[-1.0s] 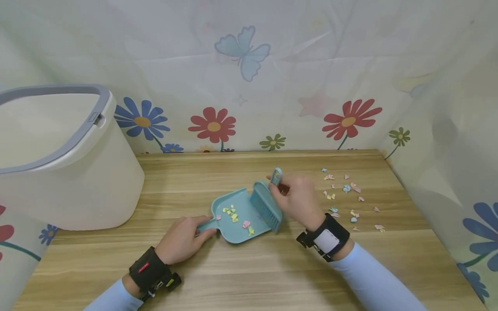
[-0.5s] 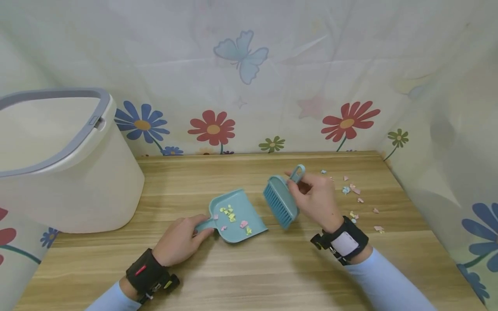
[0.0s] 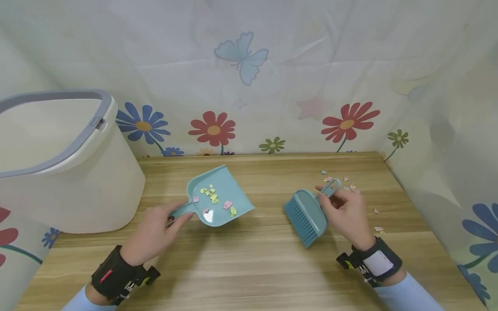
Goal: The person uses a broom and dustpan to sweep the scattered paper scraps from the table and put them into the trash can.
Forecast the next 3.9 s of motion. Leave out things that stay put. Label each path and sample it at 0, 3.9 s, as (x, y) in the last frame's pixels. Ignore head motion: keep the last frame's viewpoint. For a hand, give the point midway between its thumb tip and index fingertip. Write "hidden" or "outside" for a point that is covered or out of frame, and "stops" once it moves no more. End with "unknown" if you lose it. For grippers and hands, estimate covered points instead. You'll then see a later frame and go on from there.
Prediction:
light blue dustpan: (217, 197) (90, 122)
light blue hand broom: (310, 213) (348, 229)
left hand: (198, 206) (63, 155)
right hand: (320, 190) (367, 210)

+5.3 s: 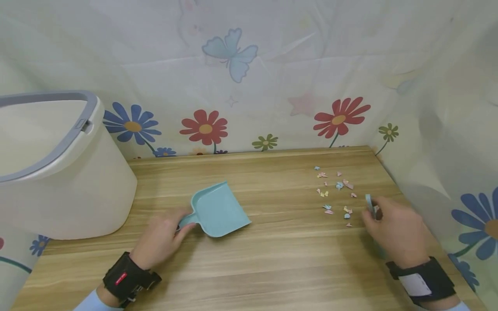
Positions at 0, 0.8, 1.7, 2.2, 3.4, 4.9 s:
light blue dustpan: (219, 210) (227, 218) stops
light blue hand broom: (373, 216) (283, 197) (268, 179) (266, 193) (253, 203) (260, 204)
blue and pink paper scraps: (338, 213) (338, 213) (338, 213) (262, 203) (240, 209) (213, 219)
left hand: (200, 215) (210, 224) (213, 225) (214, 226) (215, 226) (211, 223)
right hand: (370, 207) (285, 195) (273, 178) (276, 189) (256, 188) (265, 186)

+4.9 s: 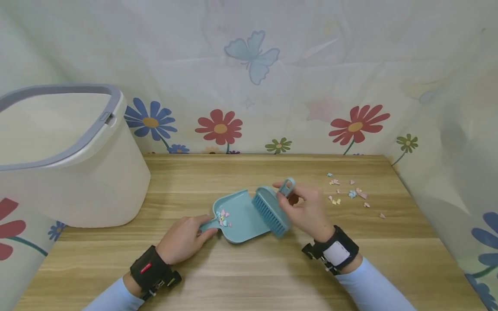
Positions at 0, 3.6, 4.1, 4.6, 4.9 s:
light blue dustpan: (240, 217) (42, 123) (86, 130) (131, 137) (159, 142)
light blue hand broom: (273, 207) (326, 235) stops
left hand: (221, 223) (5, 132) unknown
right hand: (279, 189) (343, 214) stops

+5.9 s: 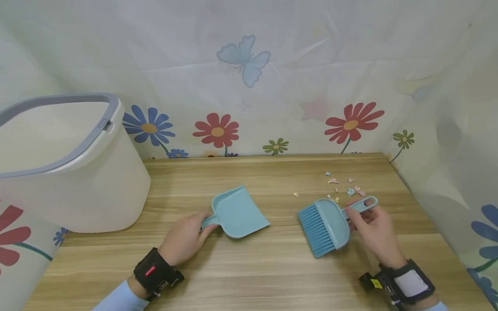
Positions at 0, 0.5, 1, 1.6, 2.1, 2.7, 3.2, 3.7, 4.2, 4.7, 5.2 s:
light blue hand broom: (331, 224) (354, 199) (342, 185) (290, 187) (303, 173) (288, 198) (309, 189) (281, 187) (261, 203) (274, 199) (268, 204)
yellow and pink paper scraps: (333, 197) (333, 197) (333, 198) (287, 193) (287, 199) (293, 206) (287, 204) (277, 202) (248, 212) (229, 216) (228, 217)
right hand: (348, 204) (364, 187) (344, 185) (295, 187) (307, 175) (303, 198) (309, 178) (281, 184) (265, 185) (277, 182) (267, 189)

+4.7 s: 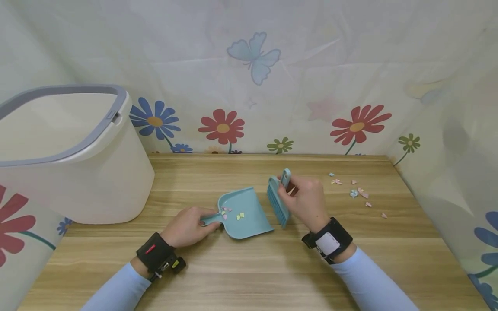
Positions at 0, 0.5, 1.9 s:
light blue dustpan: (244, 214) (243, 214) (237, 204)
light blue hand broom: (279, 198) (273, 202) (329, 223)
yellow and pink paper scraps: (232, 213) (231, 214) (226, 205)
left hand: (226, 217) (225, 218) (219, 207)
right hand: (282, 181) (272, 188) (343, 204)

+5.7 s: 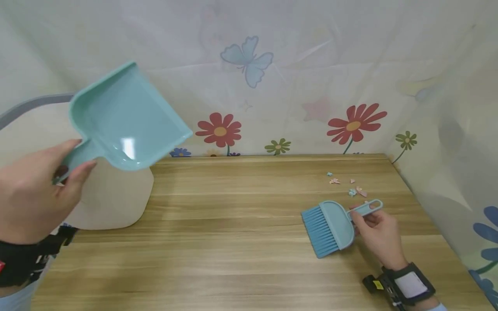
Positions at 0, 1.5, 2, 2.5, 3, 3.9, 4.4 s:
light blue hand broom: (335, 225) (335, 225) (337, 211) (355, 172) (348, 163) (287, 194) (310, 180)
right hand: (352, 209) (352, 207) (352, 193) (365, 159) (354, 165) (289, 200) (316, 174)

